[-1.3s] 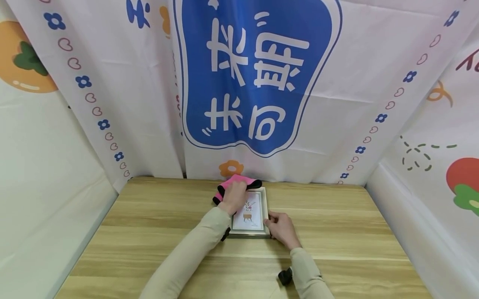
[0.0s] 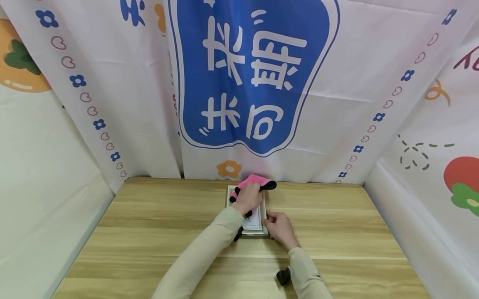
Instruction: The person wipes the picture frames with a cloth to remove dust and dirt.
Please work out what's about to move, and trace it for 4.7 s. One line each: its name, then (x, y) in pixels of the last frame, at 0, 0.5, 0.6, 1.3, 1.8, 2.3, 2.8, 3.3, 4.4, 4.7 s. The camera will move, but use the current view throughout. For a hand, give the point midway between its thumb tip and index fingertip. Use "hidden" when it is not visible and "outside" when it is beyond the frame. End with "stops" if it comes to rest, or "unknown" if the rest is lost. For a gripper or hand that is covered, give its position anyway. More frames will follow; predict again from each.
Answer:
pink cloth with black trim: (254, 184) (259, 178) (259, 177) (228, 179) (216, 172) (227, 175) (225, 189) (234, 192) (248, 187) (231, 181)
left hand: (255, 192) (254, 183) (251, 180) (218, 172) (203, 171) (216, 182) (230, 196) (238, 200) (239, 185) (221, 174)

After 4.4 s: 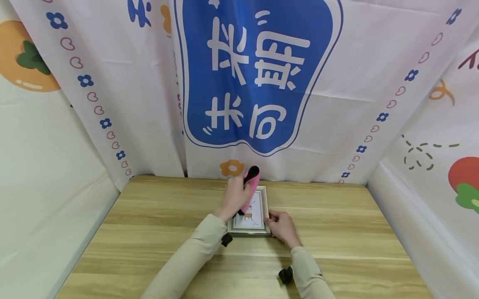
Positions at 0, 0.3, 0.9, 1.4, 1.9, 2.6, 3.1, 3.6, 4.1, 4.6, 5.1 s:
pink cloth with black trim: (251, 186) (234, 180) (231, 183) (231, 194) (234, 196) (248, 197) (250, 198) (255, 202) (236, 192) (223, 180) (233, 196)
left hand: (242, 184) (225, 173) (221, 189) (234, 199) (241, 206) (251, 204) (256, 203) (248, 196) (226, 184) (215, 184) (230, 204)

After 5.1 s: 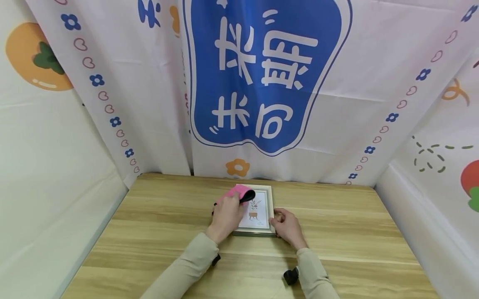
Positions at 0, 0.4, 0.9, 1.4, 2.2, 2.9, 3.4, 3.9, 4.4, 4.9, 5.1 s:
pink cloth with black trim: (239, 195) (239, 203) (251, 204) (263, 211) (233, 169) (240, 187) (244, 188) (256, 189) (260, 192) (244, 185) (235, 178)
left hand: (235, 203) (243, 211) (251, 212) (255, 207) (225, 174) (243, 196) (247, 198) (257, 196) (254, 195) (234, 178) (224, 174)

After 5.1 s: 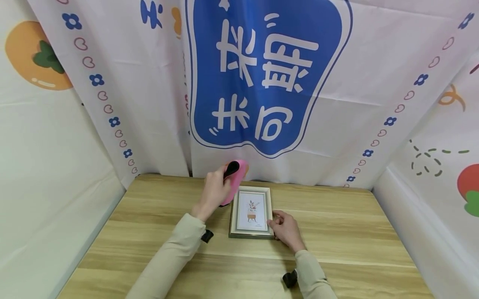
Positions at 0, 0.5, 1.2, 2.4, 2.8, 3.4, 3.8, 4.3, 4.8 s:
pink cloth with black trim: (234, 179) (236, 190) (251, 198) (234, 186) (237, 196) (241, 208) (250, 207) (259, 211) (236, 200)
left hand: (223, 176) (237, 197) (253, 208) (222, 183) (233, 204) (246, 217) (254, 218) (254, 212) (224, 195)

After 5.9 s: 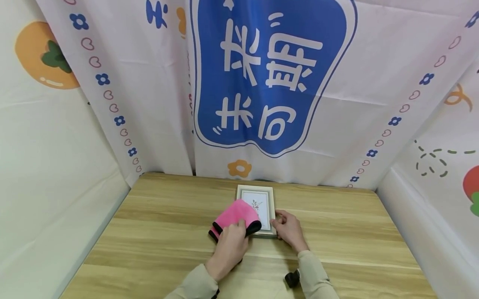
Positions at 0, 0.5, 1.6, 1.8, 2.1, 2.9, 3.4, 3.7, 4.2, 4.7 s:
pink cloth with black trim: (235, 218) (250, 220) (254, 221) (242, 218) (221, 210) (246, 221) (263, 223) (268, 226) (232, 217) (226, 227)
left hand: (237, 233) (252, 234) (247, 217) (233, 212) (215, 208) (249, 234) (264, 232) (262, 227) (222, 213) (224, 237)

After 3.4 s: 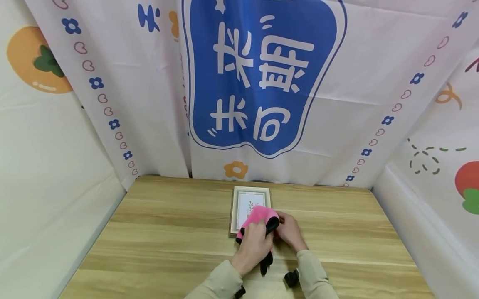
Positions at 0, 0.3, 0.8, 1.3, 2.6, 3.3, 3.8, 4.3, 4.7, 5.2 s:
pink cloth with black trim: (259, 224) (264, 227) (227, 219) (222, 229) (256, 233) (236, 234) (208, 210) (230, 229) (238, 231) (250, 230)
left hand: (261, 233) (258, 228) (217, 215) (221, 238) (257, 245) (225, 232) (201, 223) (230, 245) (239, 248) (250, 245)

